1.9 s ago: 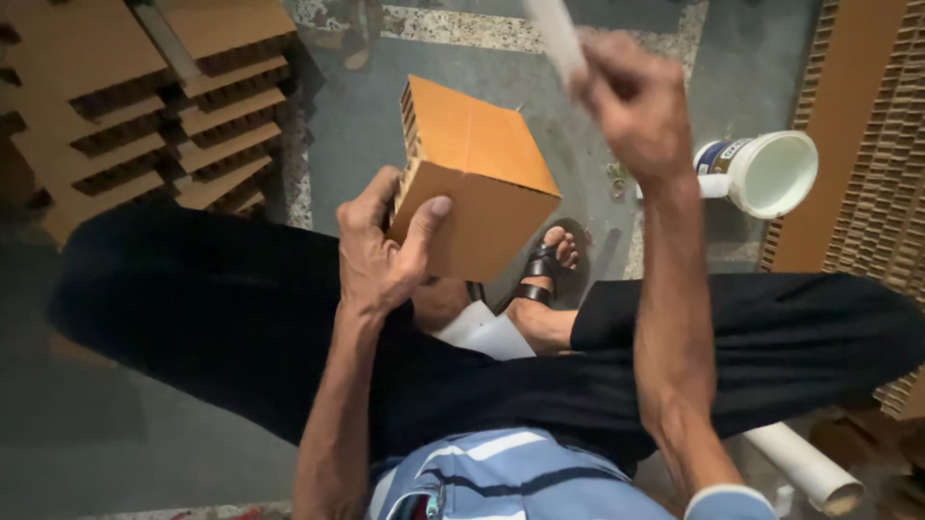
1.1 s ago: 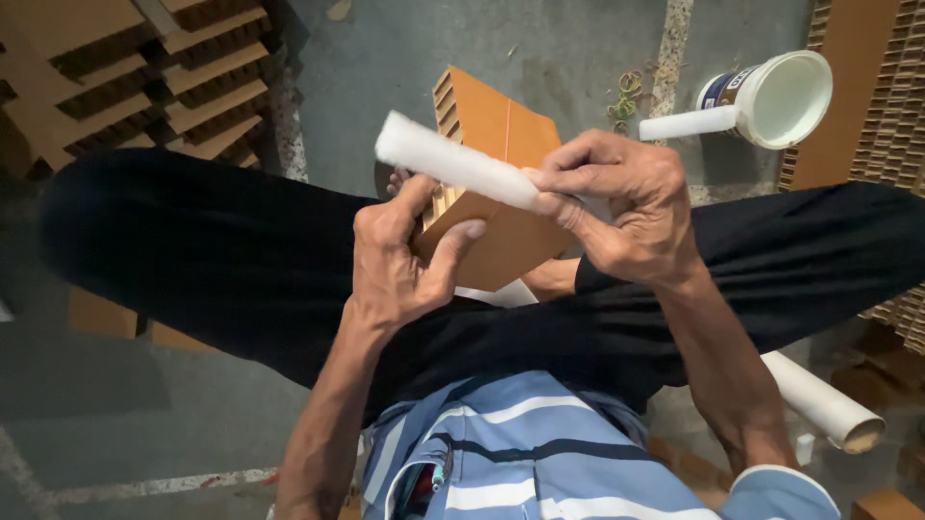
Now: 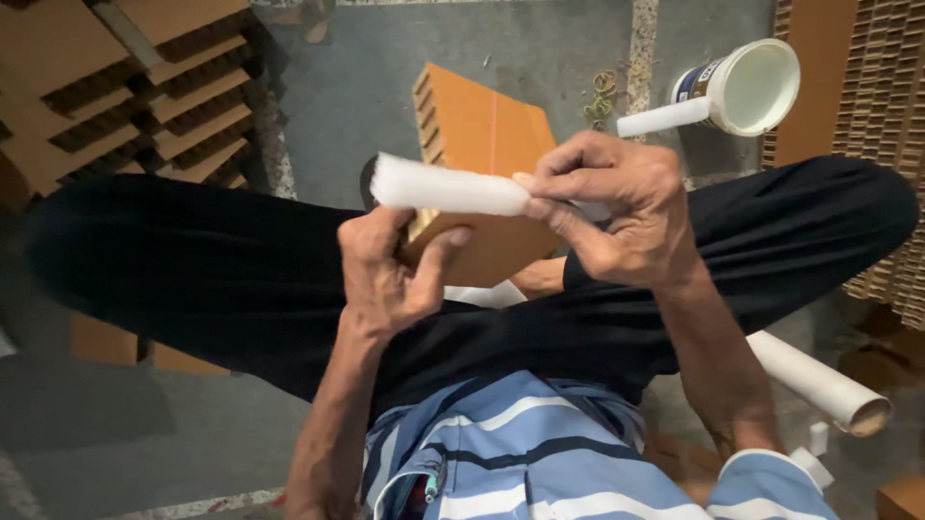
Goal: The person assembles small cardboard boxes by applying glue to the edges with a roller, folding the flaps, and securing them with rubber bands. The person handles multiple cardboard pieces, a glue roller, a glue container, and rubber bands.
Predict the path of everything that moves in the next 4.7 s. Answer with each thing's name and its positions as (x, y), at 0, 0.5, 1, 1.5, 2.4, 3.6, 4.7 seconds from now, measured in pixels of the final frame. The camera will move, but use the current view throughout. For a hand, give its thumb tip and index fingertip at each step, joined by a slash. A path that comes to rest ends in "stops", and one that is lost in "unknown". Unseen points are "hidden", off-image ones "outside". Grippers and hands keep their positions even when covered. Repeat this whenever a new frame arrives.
brown honeycomb cardboard corner box with rubber band: (483, 168) (478, 173) (493, 171) (507, 172) (492, 177) (435, 130) (456, 156)
white foam strip: (488, 195) (645, 142) (532, 225) (500, 225) (562, 231) (574, 233) (650, 228)
left hand: (454, 232)/(438, 196) (440, 238)/(422, 220) (472, 257)/(444, 230) (491, 263)/(475, 222) (459, 251)/(435, 226) (376, 163)/(389, 140) (406, 193)/(416, 188)
right hand: (544, 209)/(539, 189) (676, 199)/(683, 157) (571, 241)/(560, 214) (530, 241)/(529, 214) (577, 247)/(576, 221) (577, 270)/(535, 228) (610, 259)/(632, 194)

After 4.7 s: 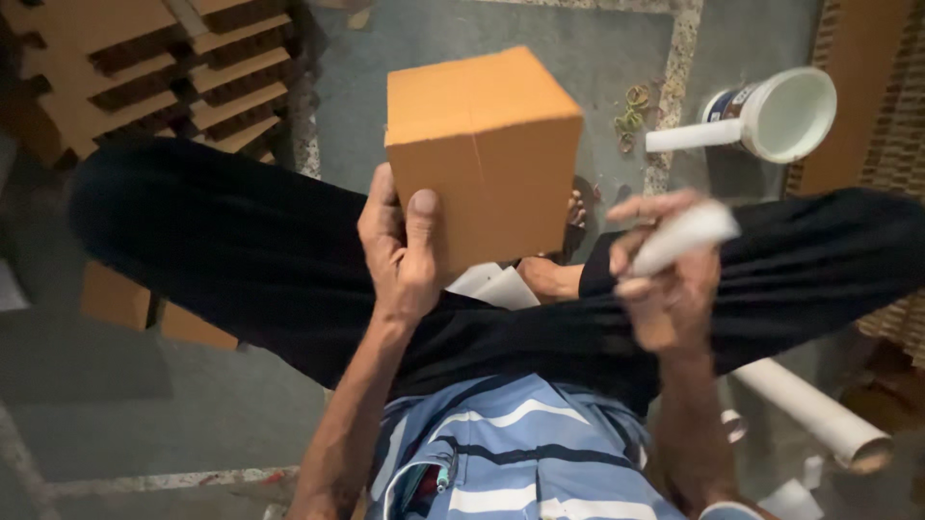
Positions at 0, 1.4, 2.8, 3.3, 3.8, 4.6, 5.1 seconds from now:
brown honeycomb cardboard corner box with rubber band: (483, 156) (521, 187) (520, 185) (496, 195) (518, 236) (550, 236) (544, 230)
white foam strip: (676, 241) (591, 257) (580, 266) (701, 222) (666, 243) (688, 197) (681, 205)
left hand: (430, 192)/(439, 187) (504, 279)/(471, 247) (497, 279)/(476, 250) (448, 269)/(443, 258) (494, 295)/(471, 291) (507, 301)/(502, 289) (512, 304)/(506, 287)
right hand: (633, 271)/(659, 206) (603, 267)/(596, 239) (578, 273)/(568, 245) (694, 227)/(696, 206) (605, 253)/(587, 222) (662, 165)/(621, 194) (650, 174)/(607, 185)

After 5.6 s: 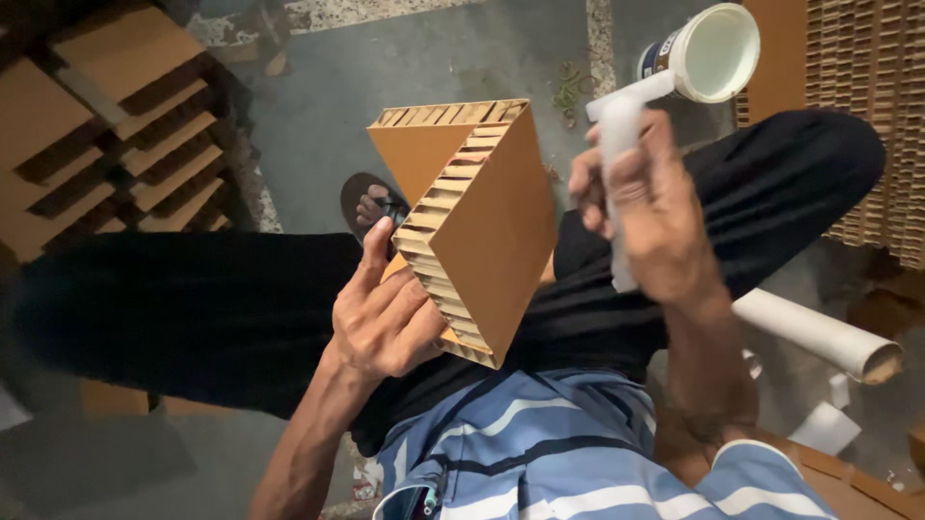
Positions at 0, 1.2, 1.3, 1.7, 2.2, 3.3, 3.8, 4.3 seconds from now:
brown honeycomb cardboard corner box with rubber band: (465, 224) (454, 222) (456, 220) (477, 241) (481, 238) (474, 216) (483, 212) (495, 202)
white foam strip: (623, 188) (590, 318) (584, 298) (583, 262) (571, 235) (594, 266) (606, 270) (622, 277)
left hand: (453, 291)/(440, 288) (447, 302)/(432, 291) (455, 303)/(431, 298) (449, 298)/(437, 300) (460, 306)/(438, 312) (472, 295)/(445, 288) (472, 290)/(439, 292) (490, 280)/(467, 262)
right hand: (626, 153)/(596, 146) (557, 237)/(556, 218) (565, 221)/(558, 193) (556, 188)/(550, 166) (542, 144)/(543, 121) (585, 248)/(570, 238) (593, 249)/(579, 240) (578, 236)/(575, 221)

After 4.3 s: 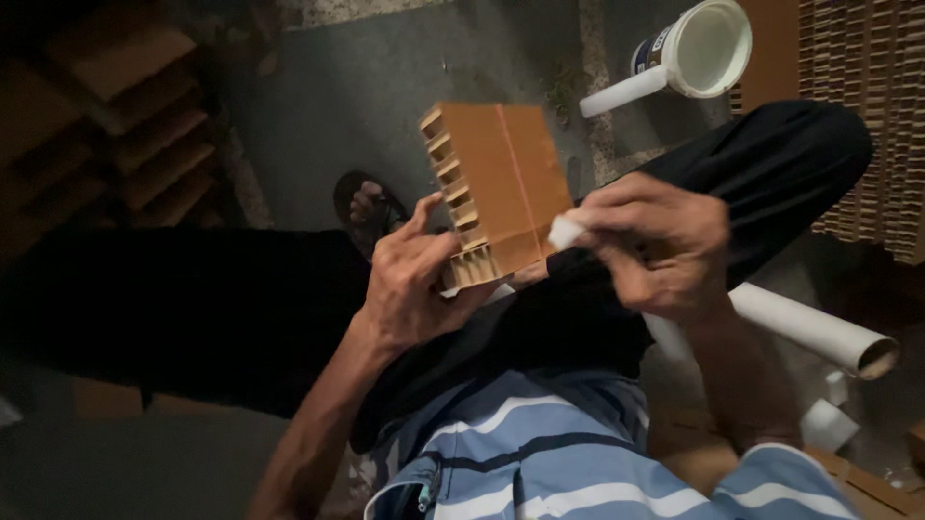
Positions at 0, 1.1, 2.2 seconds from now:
brown honeycomb cardboard corner box with rubber band: (496, 195) (501, 195) (465, 169)
white foam strip: (622, 267) (598, 276) (777, 216)
left hand: (491, 273)/(468, 255) (484, 278)/(482, 241) (462, 253)/(447, 217)
right hand: (578, 228)/(574, 212) (553, 254)/(535, 242) (694, 210)/(705, 191)

